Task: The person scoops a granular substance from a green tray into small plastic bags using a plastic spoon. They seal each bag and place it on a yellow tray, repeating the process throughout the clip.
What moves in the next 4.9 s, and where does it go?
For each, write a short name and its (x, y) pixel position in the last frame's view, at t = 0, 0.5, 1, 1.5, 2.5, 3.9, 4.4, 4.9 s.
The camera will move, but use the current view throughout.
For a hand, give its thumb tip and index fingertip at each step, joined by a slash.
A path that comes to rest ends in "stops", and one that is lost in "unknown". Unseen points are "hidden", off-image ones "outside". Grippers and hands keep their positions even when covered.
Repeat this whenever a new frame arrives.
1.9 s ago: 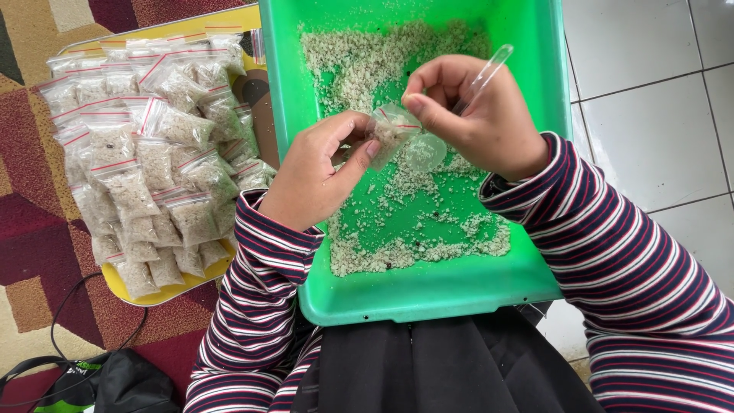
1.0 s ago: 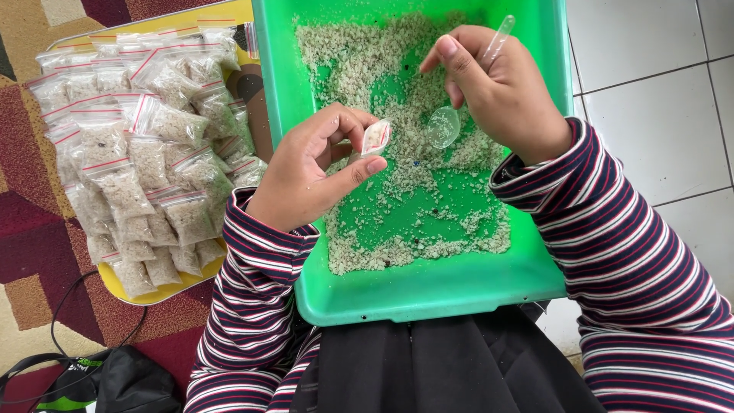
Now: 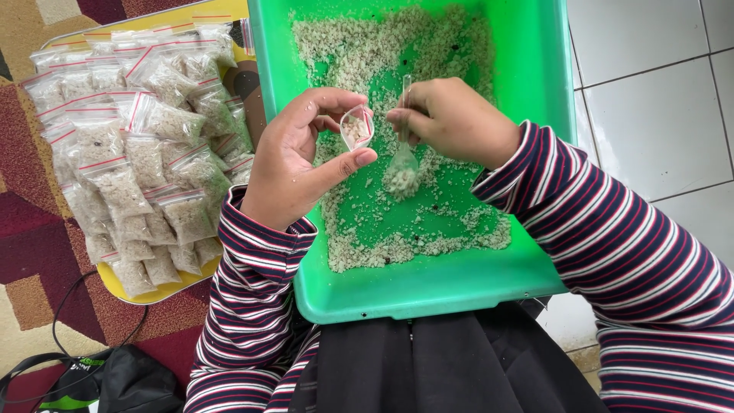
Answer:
small zip bag of granules: (357, 128) (354, 133) (369, 141) (369, 137) (366, 131) (359, 133) (355, 138) (367, 126)
clear plastic spoon: (405, 138) (394, 148) (461, 75) (489, 61) (439, 115) (447, 119) (425, 150) (435, 133)
left hand: (375, 149)/(362, 103) (372, 149)/(360, 110) (388, 158)/(366, 96) (382, 152)/(368, 101) (360, 130)/(357, 129) (368, 141)/(373, 145) (366, 139)/(364, 159) (364, 126)/(369, 117)
right hand: (387, 116)/(399, 134) (380, 121)/(386, 141) (548, 17)/(492, 32) (545, 43)/(493, 39) (380, 126)/(385, 120) (391, 117)/(390, 120) (374, 165)/(380, 159) (377, 136)/(391, 140)

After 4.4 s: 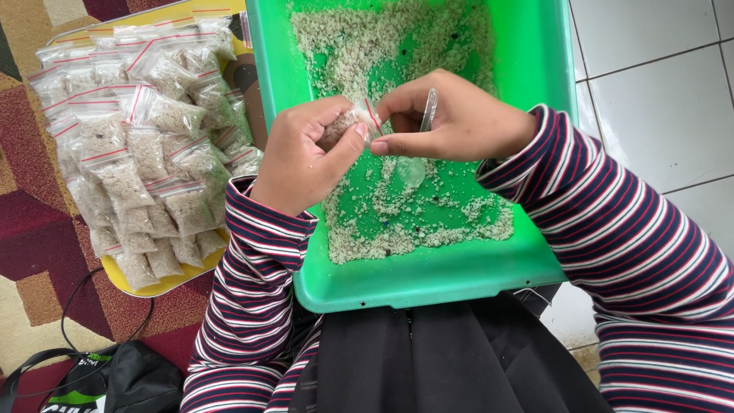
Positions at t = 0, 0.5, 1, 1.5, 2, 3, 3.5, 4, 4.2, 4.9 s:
small zip bag of granules: (352, 124) (364, 111) (369, 123) (367, 118) (368, 128) (369, 132) (373, 120) (371, 124) (369, 126) (370, 132)
clear plastic spoon: (423, 135) (433, 118) (436, 109) (442, 103) (439, 109) (429, 114) (436, 107) (432, 107) (431, 108) (431, 118)
left hand: (364, 125)/(361, 145) (360, 110)/(366, 101) (364, 115)/(365, 112) (354, 108)/(354, 110) (364, 117)/(365, 116) (368, 125)/(366, 116) (362, 121)/(363, 124) (364, 120)/(360, 125) stops
right hand: (372, 151)/(378, 146) (374, 122)/(389, 126) (375, 114)/(379, 104) (381, 114)/(389, 111) (382, 133)/(382, 122) (379, 130)/(378, 125) (379, 116)/(386, 113) (377, 118)/(384, 115) (376, 118)/(385, 115) (384, 127)/(379, 125)

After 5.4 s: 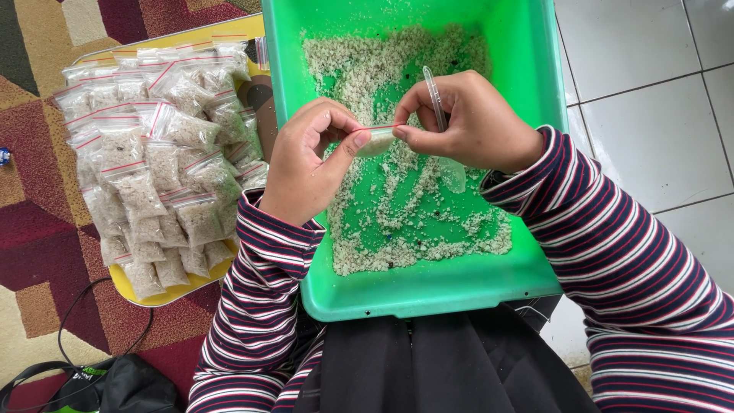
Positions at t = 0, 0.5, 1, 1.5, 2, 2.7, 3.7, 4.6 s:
small zip bag of granules: (377, 139) (391, 140) (391, 141) (385, 134) (384, 132) (380, 133) (311, 137) (135, 187)
clear plastic spoon: (443, 127) (454, 123) (464, 106) (460, 107) (458, 114) (454, 119) (401, 121) hidden
left hand: (368, 130)/(359, 139) (397, 163)/(396, 130) (392, 158)/(364, 166) (385, 150)/(372, 154) (382, 143)/(370, 153) (379, 143)/(368, 155) (295, 170)/(289, 158) (139, 211)/(135, 213)
right hand: (391, 135)/(399, 133) (401, 122)/(404, 123) (403, 106)/(397, 101) (404, 98)/(411, 106) (403, 107)/(410, 108) (398, 106)/(401, 108) (340, 119)/(351, 121) (150, 158)/(170, 147)

